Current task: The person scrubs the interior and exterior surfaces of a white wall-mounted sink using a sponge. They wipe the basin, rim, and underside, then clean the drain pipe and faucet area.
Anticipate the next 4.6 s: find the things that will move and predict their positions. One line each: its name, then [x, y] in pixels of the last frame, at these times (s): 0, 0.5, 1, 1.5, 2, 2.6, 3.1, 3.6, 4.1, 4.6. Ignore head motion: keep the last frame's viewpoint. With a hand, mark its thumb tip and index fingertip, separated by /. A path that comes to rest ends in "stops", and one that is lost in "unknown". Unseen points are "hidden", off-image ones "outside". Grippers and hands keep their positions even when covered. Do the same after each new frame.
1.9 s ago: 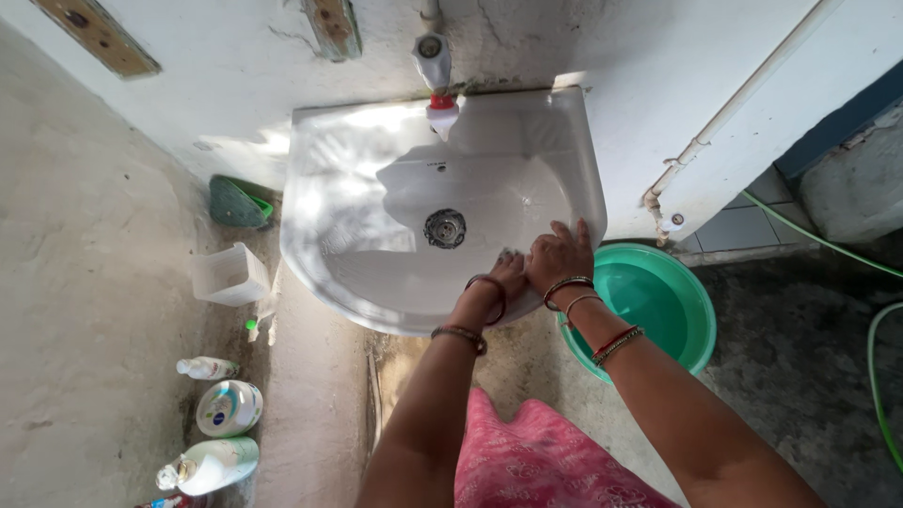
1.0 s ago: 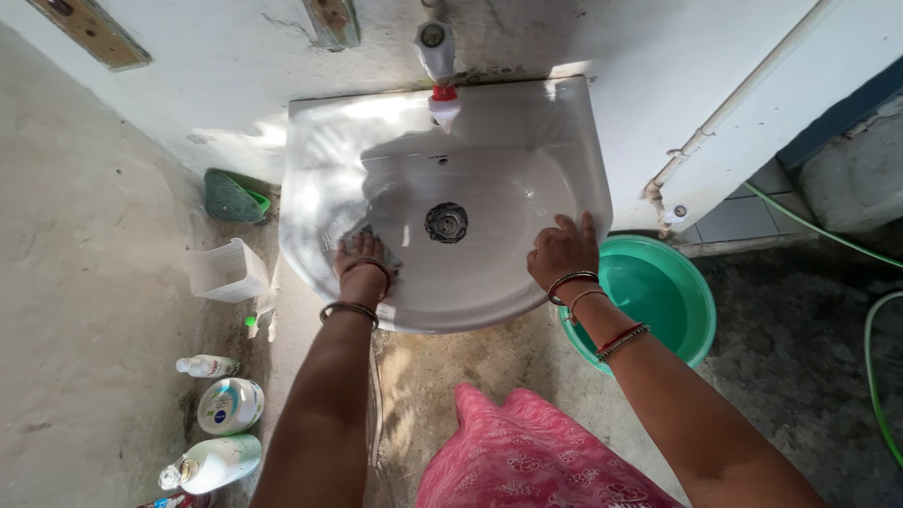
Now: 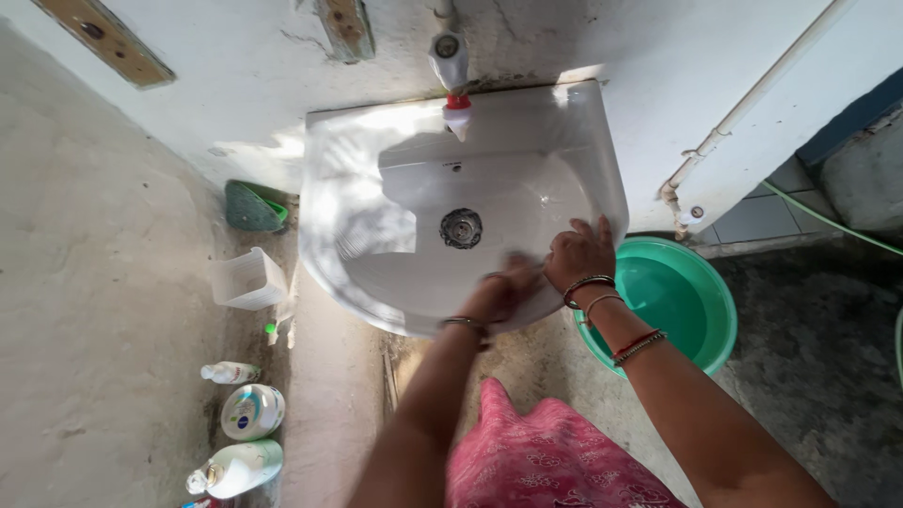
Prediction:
grey-green scrub sponge: [523, 270] [364, 230] [576, 198] [437, 292] [563, 249] [406, 270] [503, 220] [542, 246] [556, 259] [524, 293]
left hand: [532, 287]/[517, 262] [378, 258]/[377, 214] [606, 223]/[583, 194] [447, 299]/[447, 297] [574, 266]/[570, 253] [426, 287]/[408, 252] [523, 241]/[504, 204] [556, 269]/[546, 243] [579, 274]/[570, 251] [531, 309]/[516, 300]
right hand: [554, 250]/[557, 250] [558, 243]/[561, 241] [664, 206]/[646, 196] [585, 166]/[587, 166] [640, 197]/[651, 191] [583, 189]/[594, 180] [685, 214]/[691, 207] [636, 195]/[640, 191] [648, 204]/[646, 209] [585, 181]/[588, 184]

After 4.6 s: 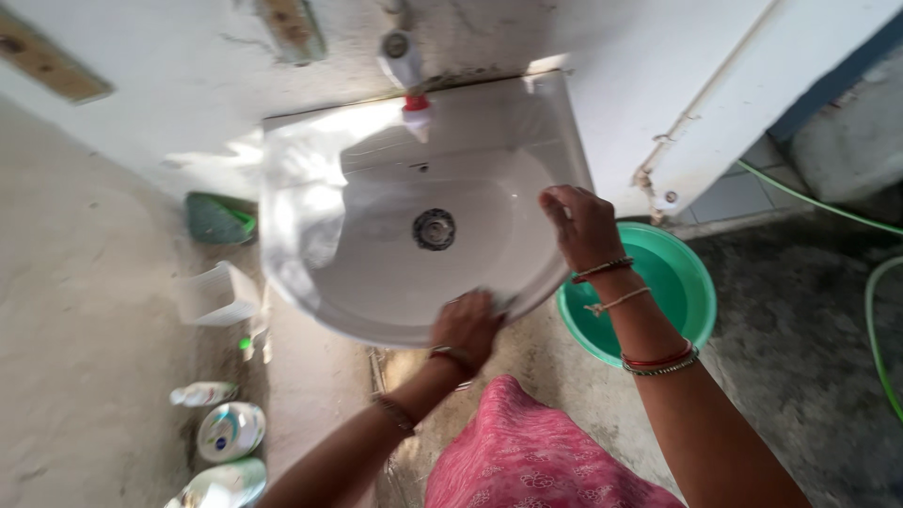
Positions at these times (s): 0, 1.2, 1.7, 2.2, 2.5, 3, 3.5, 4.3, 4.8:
grey-green scrub sponge: [494, 303] [436, 307] [366, 306] [402, 303] [327, 242] [483, 298] [400, 307] [406, 189] [419, 308]
left hand: [501, 319]/[486, 311] [432, 318]/[420, 299] [338, 280]/[290, 259] [309, 266]/[262, 244] [304, 260]/[259, 234] [303, 256]/[264, 234] [310, 254]/[267, 231] stops
right hand: [540, 193]/[547, 193] [439, 310]/[444, 303] [360, 311]/[357, 303] [419, 311]/[389, 306] [319, 248]/[316, 235] [485, 302]/[476, 306] [404, 312]/[392, 308] [398, 196]/[404, 196] [403, 313]/[406, 311]

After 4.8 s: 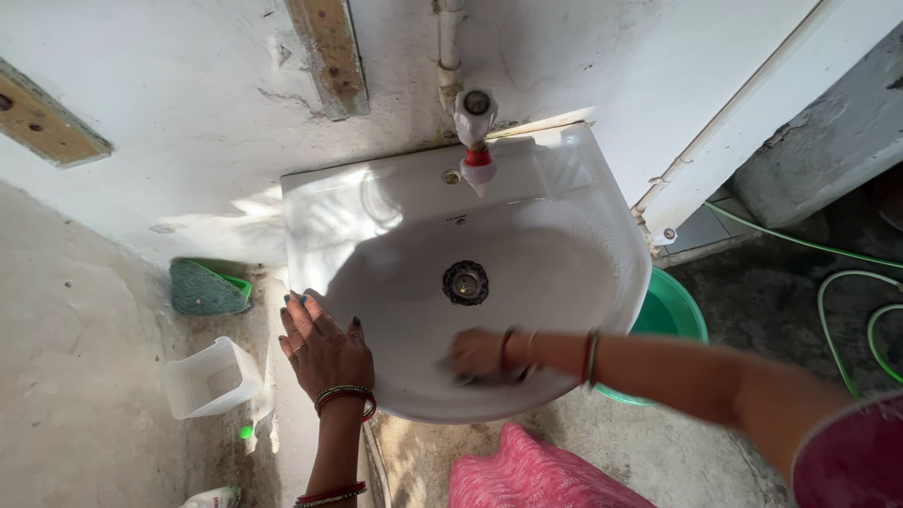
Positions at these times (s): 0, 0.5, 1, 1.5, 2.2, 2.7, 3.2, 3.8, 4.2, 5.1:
grey-green scrub sponge: [468, 367] [425, 325] [412, 277] [427, 289] [443, 326] [409, 287] [370, 317] [369, 305] [387, 341] [426, 314]
right hand: [453, 375]/[453, 372] [435, 339]/[401, 327] [434, 302]/[392, 280] [440, 320]/[408, 292] [445, 342]/[411, 337] [418, 318]/[401, 294] [378, 328]/[364, 301] [382, 332]/[365, 304] [414, 339]/[386, 324] [423, 329]/[393, 309]

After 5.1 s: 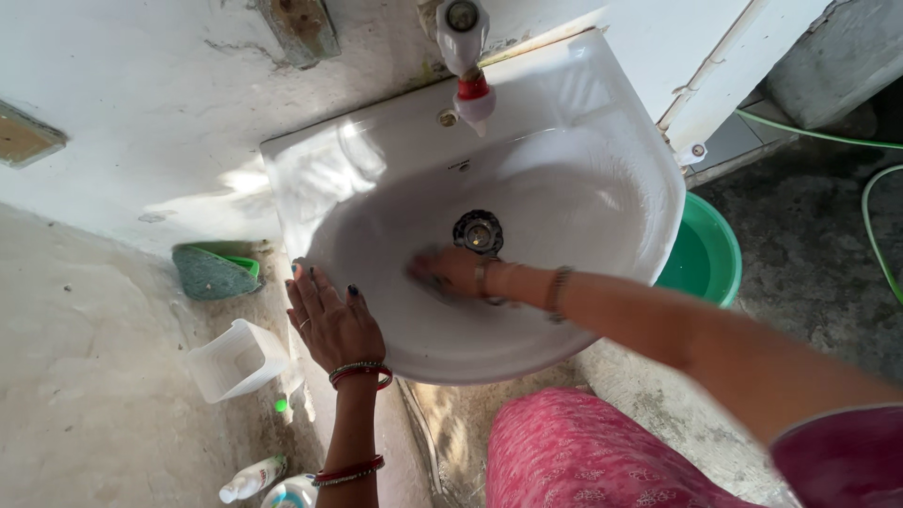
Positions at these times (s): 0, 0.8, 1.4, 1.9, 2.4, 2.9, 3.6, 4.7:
grey-green scrub sponge: [429, 272] [404, 252] [399, 292] [412, 258] [460, 327] [507, 269] [483, 164] [517, 182]
left hand: [353, 288]/[314, 266] [349, 287]/[310, 267] [350, 282]/[313, 262] [349, 283]/[313, 261] [342, 281]/[305, 258] [374, 296]/[324, 290] [482, 304]/[430, 325] [484, 305]/[432, 323]
right hand: [427, 288]/[393, 270] [411, 285]/[387, 260] [411, 299]/[374, 284] [442, 290]/[398, 270] [475, 314]/[425, 323] [532, 285]/[485, 278] [513, 167]/[500, 166] [543, 201]/[520, 205]

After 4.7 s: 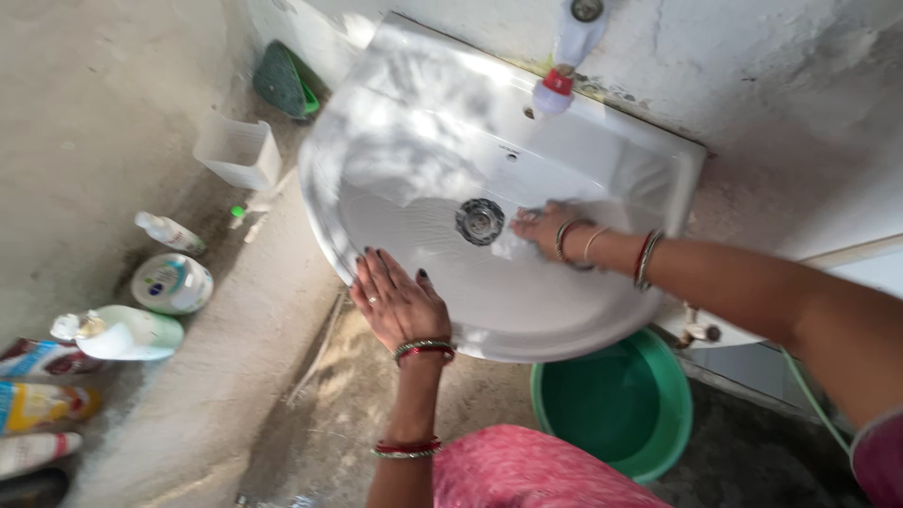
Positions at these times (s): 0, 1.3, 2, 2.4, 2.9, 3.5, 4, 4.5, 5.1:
grey-green scrub sponge: [533, 224] [519, 300] [514, 272] [563, 208] [612, 244] [614, 191] [462, 94] [596, 144] [624, 169]
left hand: [421, 273]/[375, 249] [414, 266]/[369, 246] [410, 268]/[370, 247] [409, 268]/[369, 245] [404, 266]/[365, 243] [398, 270]/[359, 239] [359, 251]/[325, 201] [338, 223]/[311, 171] [327, 205]/[314, 152]
right hand: [538, 252]/[522, 245] [534, 290]/[501, 284] [549, 272]/[498, 265] [554, 225]/[534, 212] [602, 266]/[580, 269] [612, 221]/[592, 199] [440, 115]/[444, 91] [571, 148]/[593, 131] [598, 169]/[633, 151]

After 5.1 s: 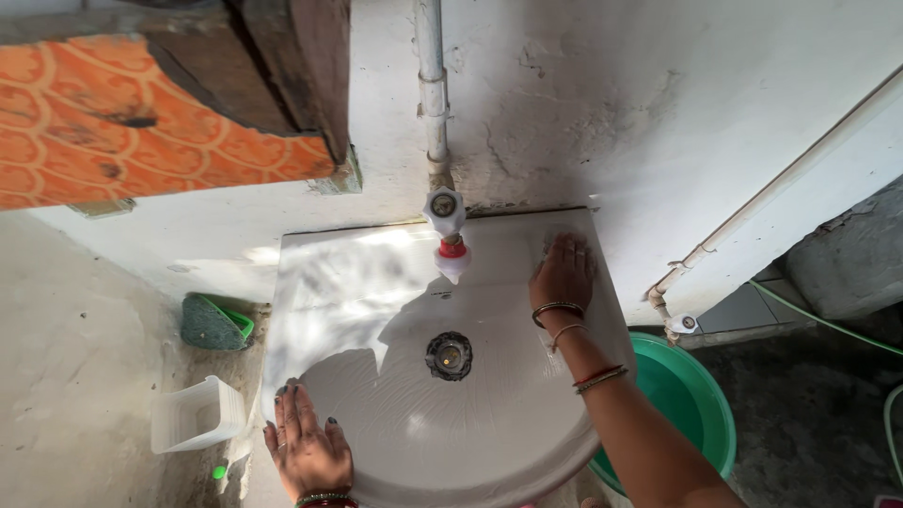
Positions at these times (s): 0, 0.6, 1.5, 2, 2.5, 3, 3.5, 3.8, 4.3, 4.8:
grey-green scrub sponge: [562, 246] [305, 266] [294, 240] [308, 315] [298, 295] [544, 248] [361, 262] [434, 250] [564, 251] [615, 379]
left hand: [330, 424]/[295, 385] [299, 419]/[270, 394] [338, 415]/[251, 414] [338, 415]/[256, 411] [329, 416]/[285, 394] [323, 415]/[281, 394] [324, 409]/[282, 389] [325, 409]/[281, 387] [311, 406]/[264, 387] [408, 471]/[359, 465]
right hand: [541, 256]/[560, 228] [303, 299]/[275, 275] [272, 288]/[278, 280] [306, 326]/[280, 303] [296, 322]/[289, 285] [524, 258]/[541, 232] [358, 282]/[354, 254] [421, 271]/[418, 242] [575, 268]/[557, 245] [613, 392]/[598, 387]

